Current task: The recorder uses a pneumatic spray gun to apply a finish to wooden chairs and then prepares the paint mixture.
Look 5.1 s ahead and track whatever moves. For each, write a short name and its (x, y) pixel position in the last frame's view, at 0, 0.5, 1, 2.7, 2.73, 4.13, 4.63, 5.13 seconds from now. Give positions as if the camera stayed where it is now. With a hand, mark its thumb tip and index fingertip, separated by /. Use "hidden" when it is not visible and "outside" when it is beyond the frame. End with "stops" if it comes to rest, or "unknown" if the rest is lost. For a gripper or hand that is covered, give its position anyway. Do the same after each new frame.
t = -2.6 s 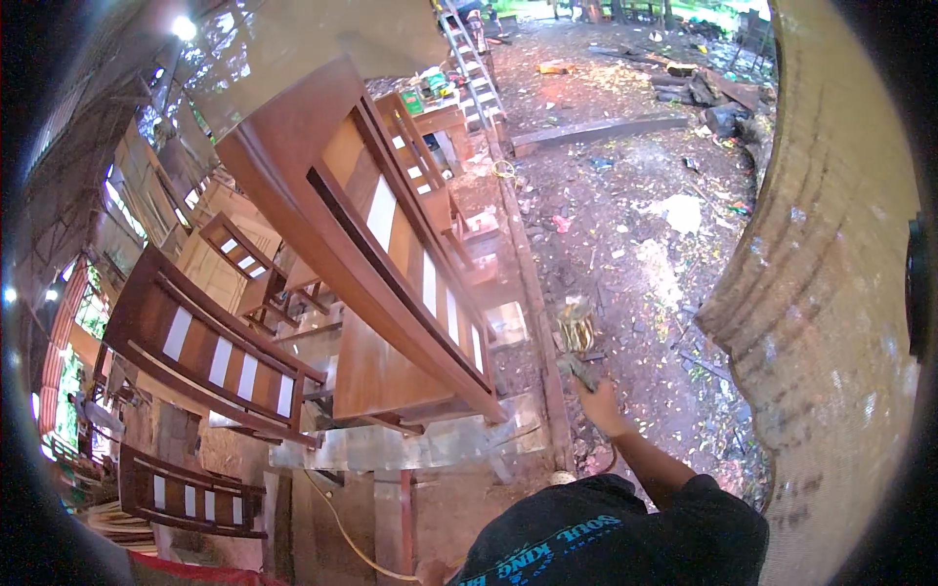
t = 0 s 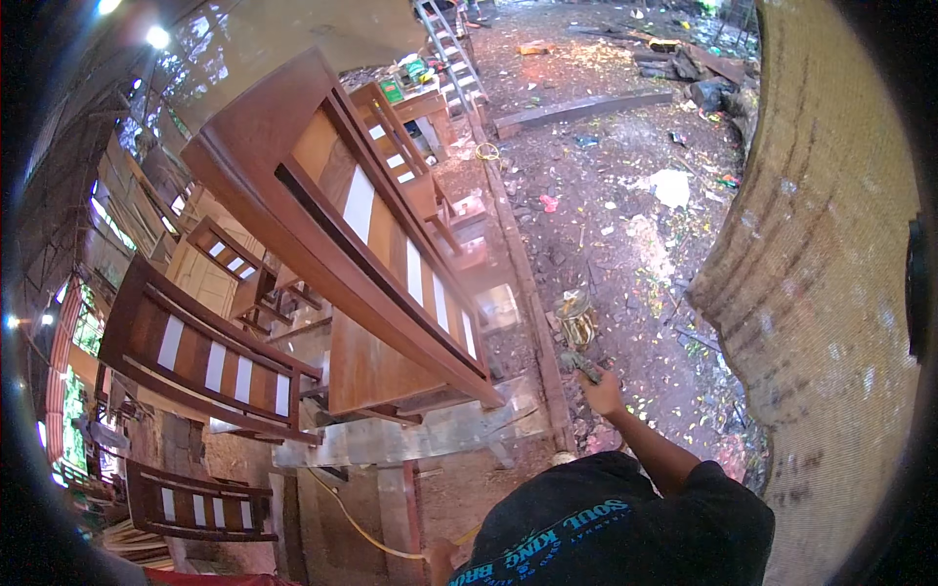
metal spray gun with paint cup: (577, 341) (580, 342) (574, 301) (513, 245) (517, 246) (553, 287) (540, 227) (527, 305)
right hand: (579, 372)/(582, 364) (581, 372)/(587, 363) (574, 335)/(576, 337) (514, 273)/(519, 278) (518, 274)/(522, 278) (553, 341)/(550, 340) (547, 295)/(532, 301) (548, 355)/(549, 362)

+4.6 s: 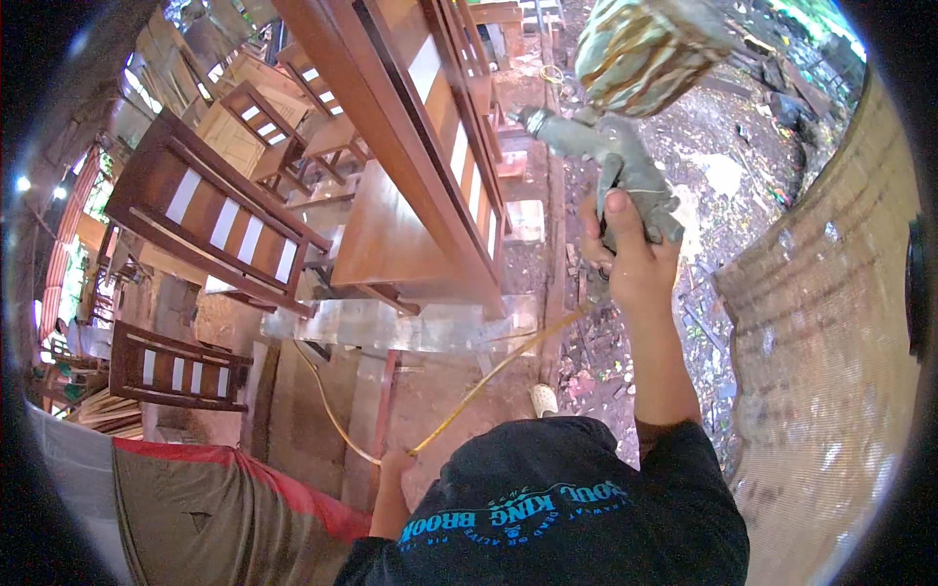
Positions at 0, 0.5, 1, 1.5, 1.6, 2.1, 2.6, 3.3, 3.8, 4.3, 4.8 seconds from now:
metal spray gun with paint cup: (627, 117) (573, 208) (554, 257) (557, 275) (558, 276) (535, 306) (443, 322) (288, 279) (302, 253) (310, 230) (323, 231)
yellow air hose: (437, 431) (436, 467) (434, 474) (439, 465) (439, 463) (453, 460) (431, 473) (344, 474) (331, 462) (320, 446) (316, 447)
left hand: (415, 451)/(410, 449) (413, 465)/(406, 459) (406, 472)/(402, 471) (410, 465)/(405, 462) (409, 462)/(404, 458) (418, 465)/(416, 465) (404, 481)/(403, 482) (323, 487)/(321, 486) (312, 477)/(311, 476) (301, 459)/(301, 459) (296, 457)/(296, 459)
right hand: (618, 185)/(595, 191) (581, 265)/(578, 274) (562, 291)/(567, 288) (561, 304)/(568, 306) (563, 307)/(568, 306) (546, 345)/(544, 334) (462, 352)/(465, 344) (295, 298)/(306, 301) (306, 269)/(314, 276) (309, 244)/(317, 248) (320, 244)/(329, 246)

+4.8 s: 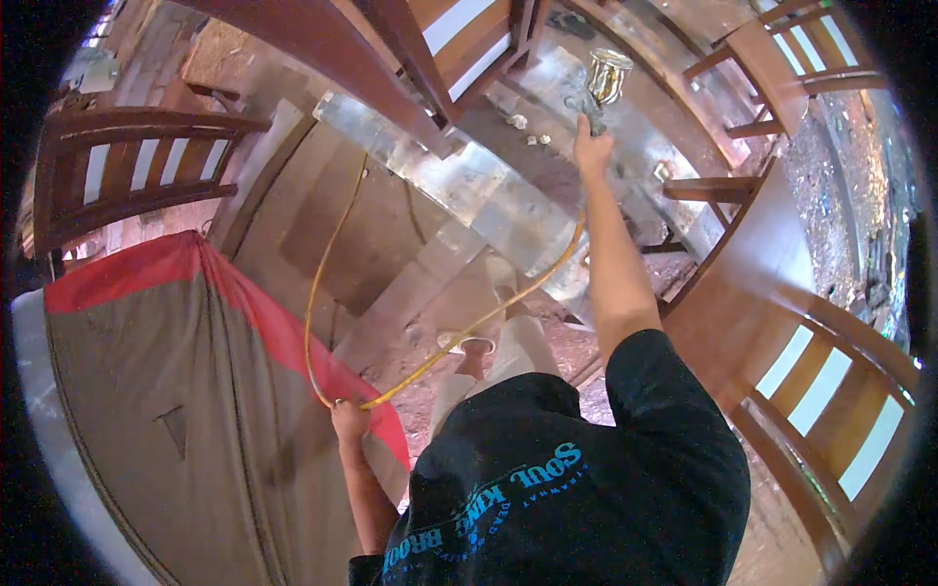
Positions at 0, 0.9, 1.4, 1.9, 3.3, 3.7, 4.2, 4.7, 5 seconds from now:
metal spray gun with paint cup: (599, 92) (525, 194) (270, 295) (151, 211) (118, 224) (116, 235) (130, 236) (141, 225) (138, 226)
yellow air hose: (396, 390) (392, 399) (341, 399) (306, 376) (152, 296) (143, 296) (150, 299) (139, 295) (140, 301)
left hand: (363, 401)/(358, 398) (360, 402)/(361, 399) (319, 403)/(317, 404) (283, 383)/(283, 385) (118, 165)/(109, 149) (120, 169)/(111, 150) (119, 167)/(115, 151) (117, 182)/(111, 163) (118, 178)/(112, 160)
right hand: (581, 110)/(584, 117) (514, 244)/(523, 239) (317, 349)/(331, 334) (192, 259)/(203, 252) (133, 253)/(142, 246) (128, 263)/(135, 245) (142, 267)/(149, 261) stops

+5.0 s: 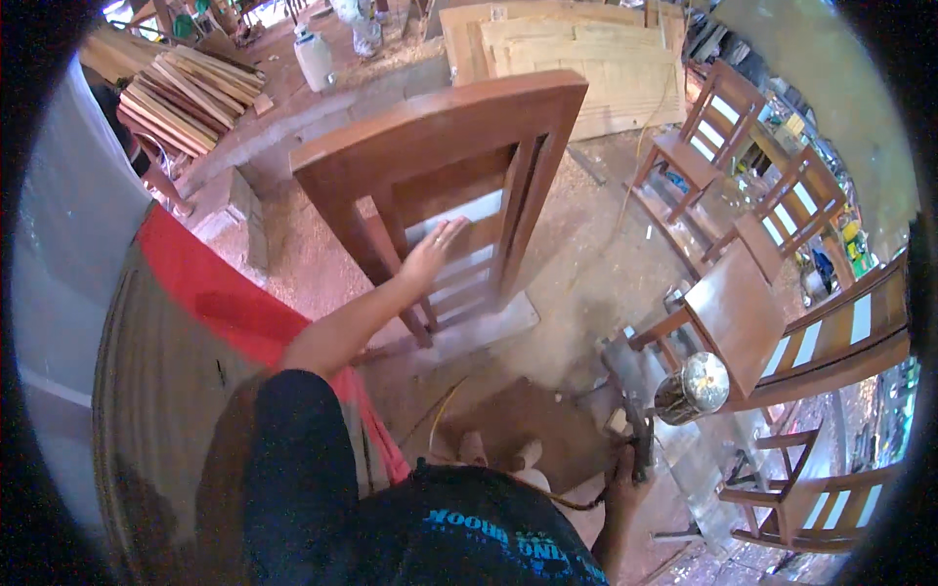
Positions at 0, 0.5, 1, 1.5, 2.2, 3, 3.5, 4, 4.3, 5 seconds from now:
metal spray gun with paint cup: (667, 406) (664, 405) (659, 393) (633, 405) (619, 389) (726, 268) (747, 190) (679, 103) (662, 83) (674, 68)
yellow air hose: (435, 447) (439, 432) (445, 420) (473, 418) (480, 417) (645, 348) (661, 226) (640, 144) (648, 119) (671, 92)
left hand: (438, 251)/(457, 223) (469, 247)/(476, 216) (336, 156)/(329, 128) (314, 171)/(305, 148) (332, 217)/(313, 208) (365, 283)/(359, 284) (510, 312)/(497, 319) (541, 258)/(529, 268) (549, 235)/(537, 245) (584, 159)/(572, 164)
right hand: (627, 444)/(625, 436) (620, 447)/(620, 440) (609, 441)/(611, 430) (591, 445)/(606, 427) (583, 433)/(592, 421) (697, 289)/(689, 294) (723, 195)/(721, 196) (668, 114)/(668, 121) (653, 91)/(654, 100) (669, 75)/(668, 79)

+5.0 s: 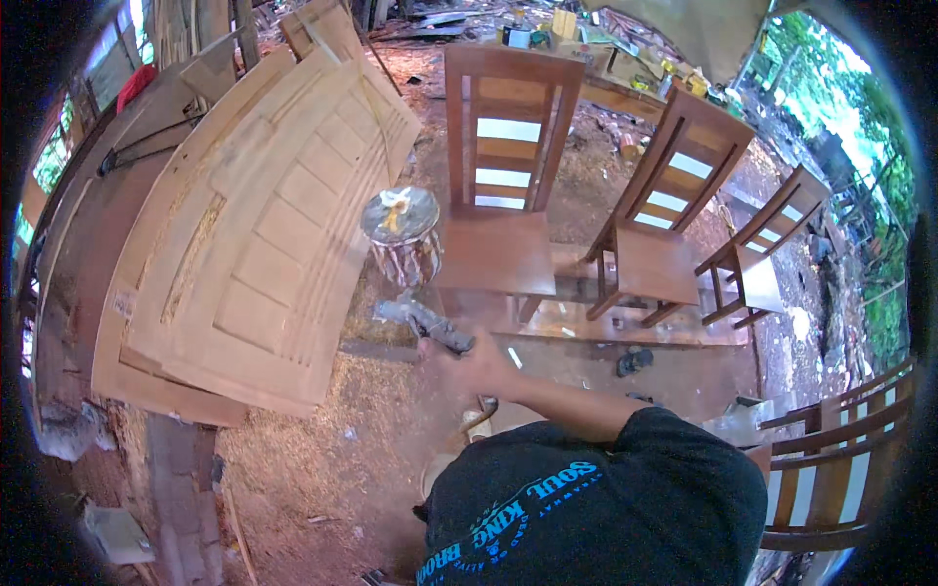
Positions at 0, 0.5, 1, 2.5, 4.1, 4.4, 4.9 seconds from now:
metal spray gun with paint cup: (407, 278) (412, 154) (372, 94) (494, 22) (483, 14) (479, 8) (473, 8)
yellow air hose: (475, 420) (367, 268) (340, 260) (398, 75) outside outside outside
right hand: (423, 343)/(426, 339) (400, 195)/(406, 195) (353, 120)/(359, 122) (475, 33)/(474, 37) (471, 26)/(475, 27) (470, 26)/(474, 27) (462, 30)/(464, 34)

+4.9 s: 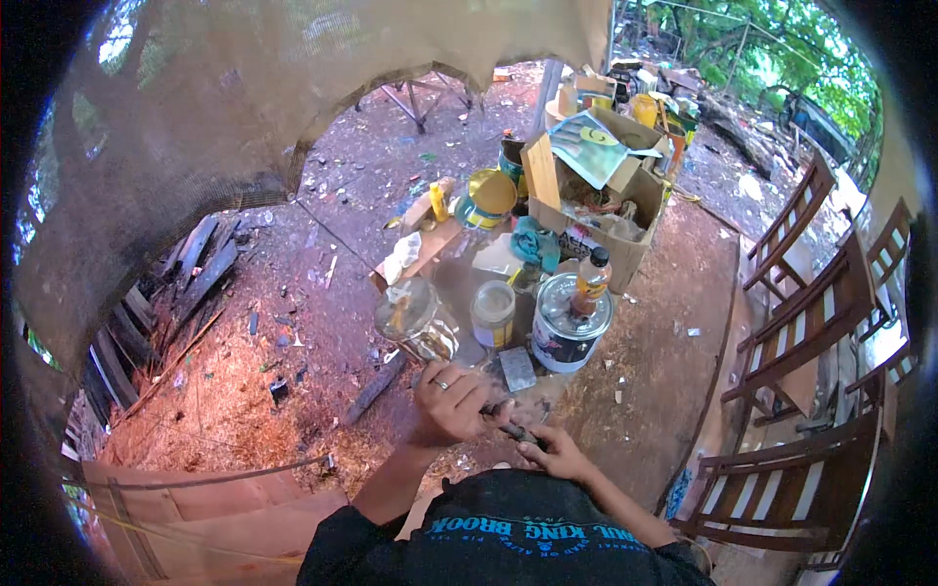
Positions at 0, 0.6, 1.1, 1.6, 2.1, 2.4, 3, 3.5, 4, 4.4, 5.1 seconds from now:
metal spray gun with paint cup: (431, 343) (437, 330) (415, 347) (407, 355) (411, 349) (409, 358) (376, 367) (337, 372) (383, 402) (435, 409) (539, 397)
yellow air hose: (220, 551) (227, 548) (233, 545) (342, 485) (342, 477) (320, 505) (283, 553) (478, 459) (487, 460) (487, 462) (368, 543)
left hand: (509, 396)/(484, 391) (486, 398)/(484, 390) (477, 399)/(474, 413) (459, 386)/(459, 408) (466, 380)/(467, 404) (470, 393)/(472, 407) (430, 392)/(431, 402) (377, 417)/(372, 421) (417, 453)/(411, 456) (456, 464)/(451, 455) (523, 459)/(520, 442)
right hand: (519, 443)/(517, 436) (502, 432)/(502, 436) (490, 445)/(486, 443) (485, 449)/(482, 428) (495, 445)/(498, 419) (494, 441)/(498, 420) (464, 438)/(469, 427) (458, 407)/(471, 397) (489, 397)/(500, 401) (506, 403)/(516, 401) (555, 366)/(567, 336)

